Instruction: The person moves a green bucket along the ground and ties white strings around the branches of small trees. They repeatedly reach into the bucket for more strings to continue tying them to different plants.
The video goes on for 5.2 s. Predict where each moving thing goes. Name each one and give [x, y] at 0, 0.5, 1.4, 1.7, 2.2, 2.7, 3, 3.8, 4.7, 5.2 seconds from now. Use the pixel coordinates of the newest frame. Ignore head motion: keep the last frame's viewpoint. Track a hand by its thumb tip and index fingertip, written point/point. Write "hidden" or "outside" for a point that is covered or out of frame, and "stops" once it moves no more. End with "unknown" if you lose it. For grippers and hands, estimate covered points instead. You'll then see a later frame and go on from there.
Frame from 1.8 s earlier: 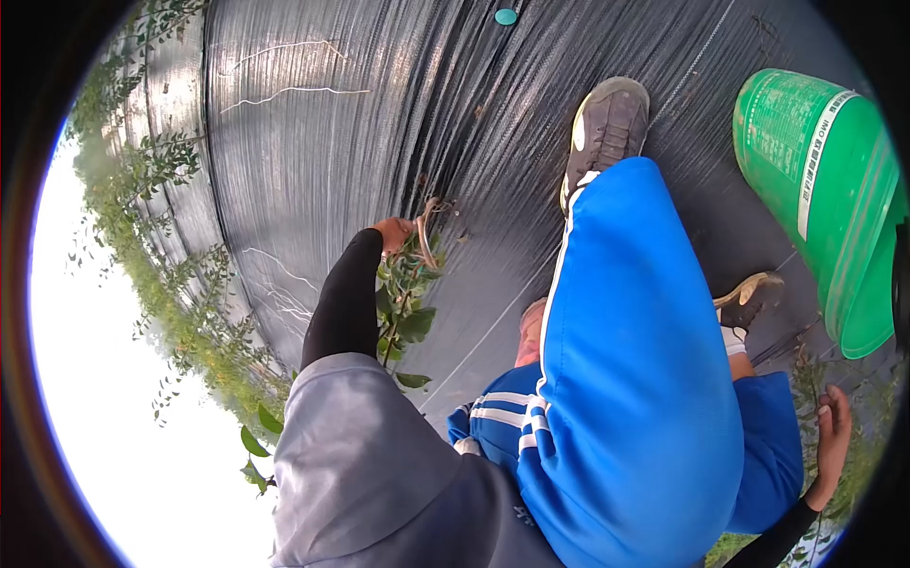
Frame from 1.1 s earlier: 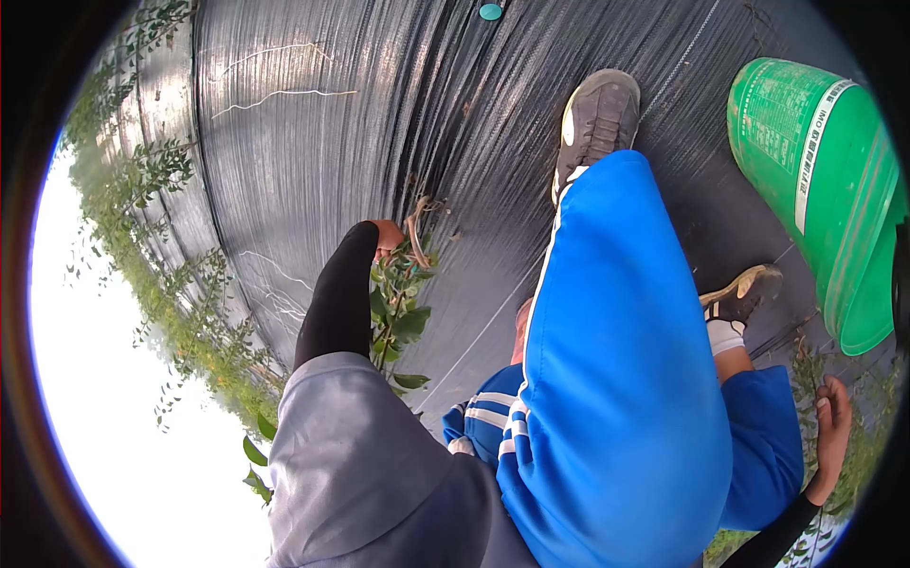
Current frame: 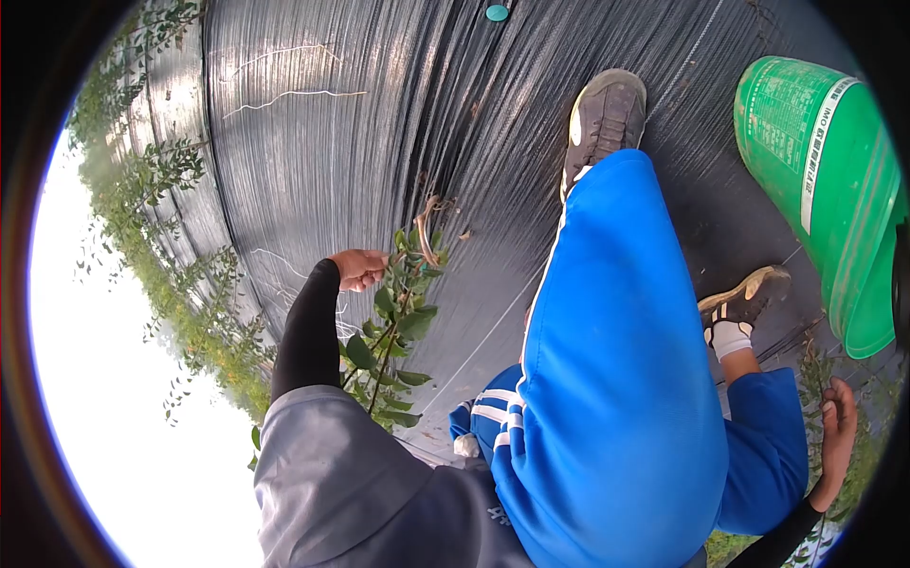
white string: hidden hidden hidden hidden hidden hidden hidden [376, 378] [396, 309] [404, 310]
small pinkish clip: hidden [383, 263] [351, 169] hidden hidden hidden hidden hidden hidden hidden
left hand: [385, 266]/[387, 269] [383, 260]/[384, 263] [348, 168]/[355, 173] unknown
right hand: [829, 404]/[834, 384] [830, 403]/[836, 382] [835, 428]/[853, 395] [813, 505]/[843, 478] [782, 537]/[819, 515] [716, 565]/[734, 565] [767, 443]/[784, 412] [389, 427]/[378, 409] [410, 415]/[410, 403] [412, 417]/[414, 405]

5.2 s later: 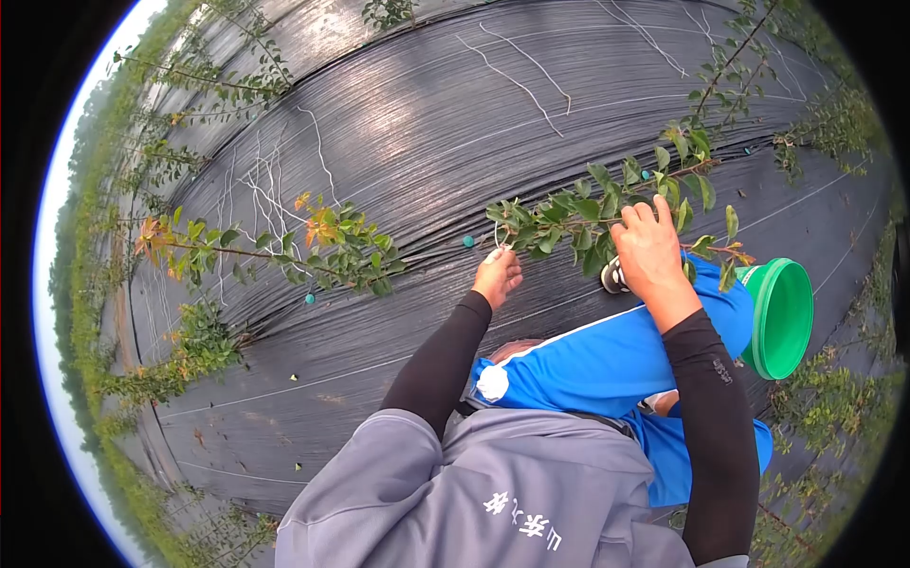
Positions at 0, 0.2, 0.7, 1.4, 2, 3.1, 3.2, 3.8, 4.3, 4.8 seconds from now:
left hand: [510, 248]/[510, 251] [505, 264]/[505, 270] [492, 227]/[494, 229] [505, 217]/[507, 224] [431, 234]/[433, 224] [451, 258]/[458, 253] [434, 261]/[436, 256] [447, 225]/[447, 218] [454, 234]/[456, 230] [463, 239]/[466, 236]
right hand: [623, 236]/[624, 234] [621, 233]/[623, 234] [621, 232]/[623, 233] [608, 220]/[611, 220] [495, 345]/[505, 338] [630, 389]/[630, 391] [637, 388]/[639, 392] [670, 364]/[655, 358] [689, 325]/[670, 311] [676, 386]/[659, 360]

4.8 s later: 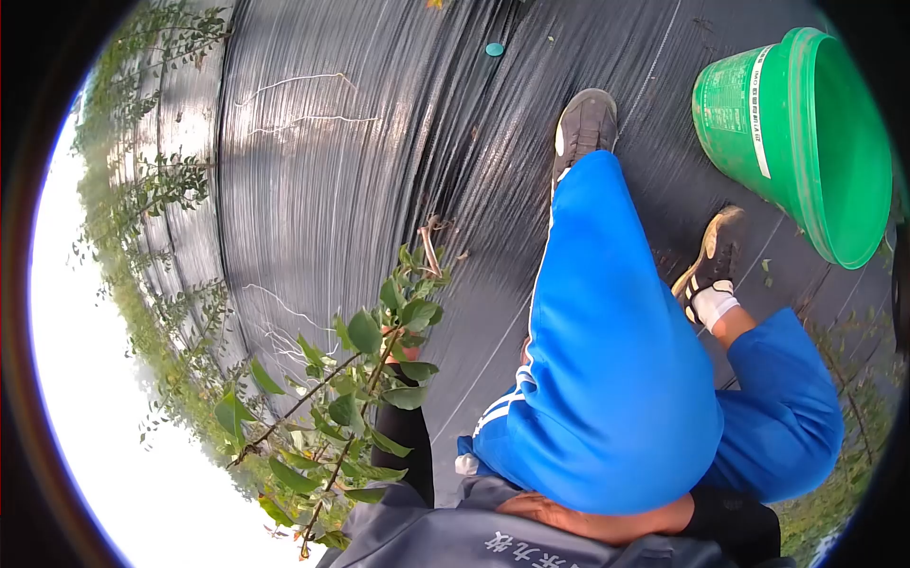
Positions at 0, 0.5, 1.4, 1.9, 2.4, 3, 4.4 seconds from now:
white string: hidden hidden hidden [402, 337] hidden hidden [443, 278]
left hand: [402, 316]/[403, 308] [411, 299]/[413, 291] [411, 323]/[407, 314] [420, 348]/[419, 333] [415, 348]/[406, 337] [399, 320]/[384, 306] [422, 315]/[441, 297]
right hand: [562, 539]/[531, 521] [753, 410]/[737, 370] outside/[392, 566] [347, 421]/[348, 409] [315, 452]/[310, 442] [301, 448]/[299, 441] outside

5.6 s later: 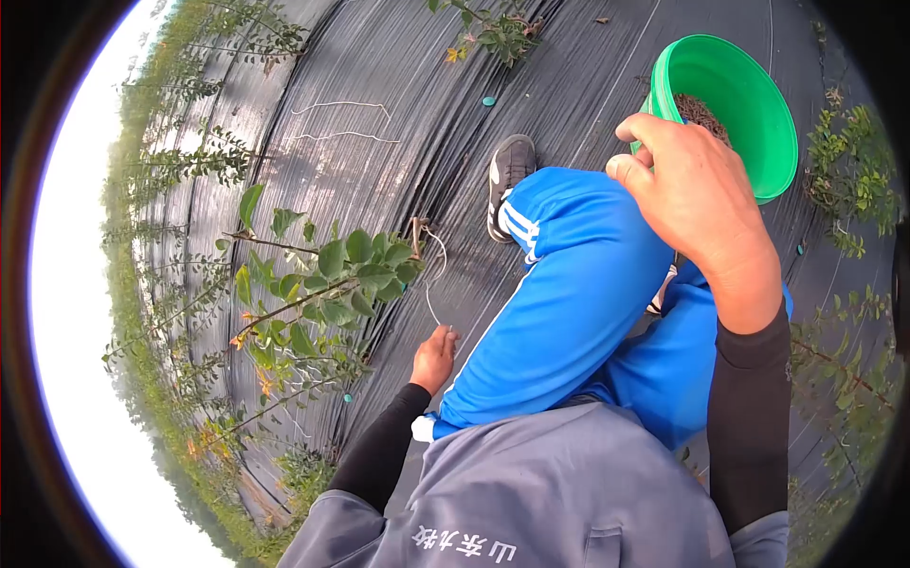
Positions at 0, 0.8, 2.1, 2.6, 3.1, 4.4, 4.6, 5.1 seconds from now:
white string: [434, 277] [439, 270] [400, 120] [287, 40] [354, 136] stops
left hand: [450, 331]/[454, 335] [357, 299]/[360, 301] [350, 22]/[356, 30] [245, 11]/[244, 13] [288, 28]/[293, 43] [455, 28]/[448, 32] [469, 34]/[459, 43] [446, 11]/[448, 13]
right hand: [624, 162]/[641, 151] [632, 182]/[641, 165] [596, 144]/[602, 126] [605, 186]/[611, 159] [590, 216]/[609, 205] [681, 255]/[670, 208] [682, 221]/[674, 188] [619, 48]/[608, 51]

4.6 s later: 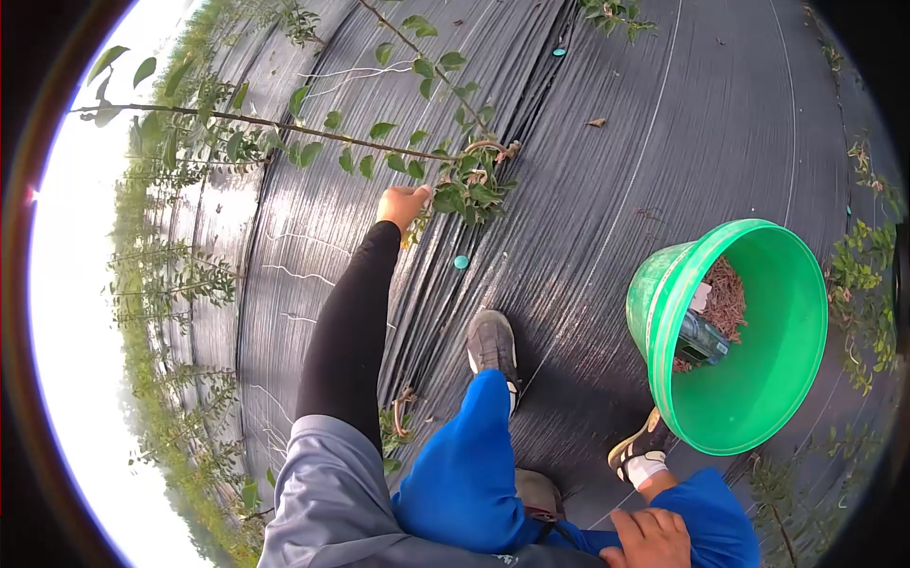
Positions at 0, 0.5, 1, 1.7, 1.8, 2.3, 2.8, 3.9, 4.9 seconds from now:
left hand: [425, 189]/[417, 196] [385, 180]/[390, 178] [469, 228]/[470, 226] [469, 205]/[460, 198] [467, 201]/[460, 194] [457, 199]/[452, 193] [448, 224]/[455, 224] [489, 220]/[481, 218] [456, 234]/[462, 230]
right hand: [613, 554]/[623, 516] [591, 421]/[580, 397] [460, 177]/[465, 173] [457, 141]/[465, 147] [488, 134]/[488, 138] [500, 194]/[504, 206] [497, 190]/[496, 209] [520, 164]/[511, 163] [483, 180]/[486, 182]

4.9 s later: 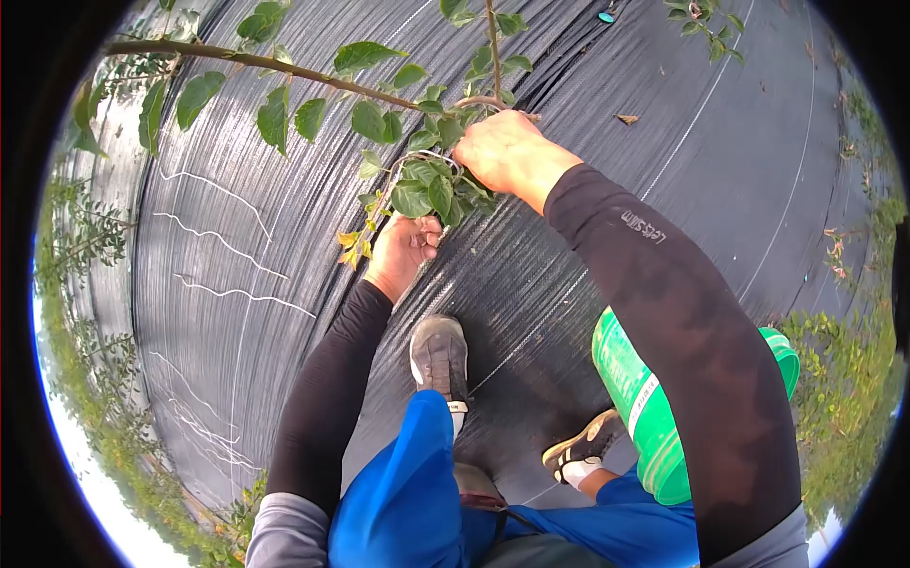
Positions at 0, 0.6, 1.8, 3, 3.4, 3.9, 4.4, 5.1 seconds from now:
left hand: [420, 222]/[428, 216] [416, 177]/[427, 174] [435, 216]/[433, 214] [707, 450]/[740, 431] [289, 197]/[289, 180] [363, 190]/[385, 176] [384, 190]/[403, 186] [413, 254]/[417, 243]
right hand: [483, 158]/[483, 161] [538, 149]/[523, 146] [509, 137]/[511, 142] [746, 480]/[766, 459] [614, 493]/[629, 472] [522, 319]/[526, 293] [491, 155]/[484, 150] [465, 154]/[461, 148]

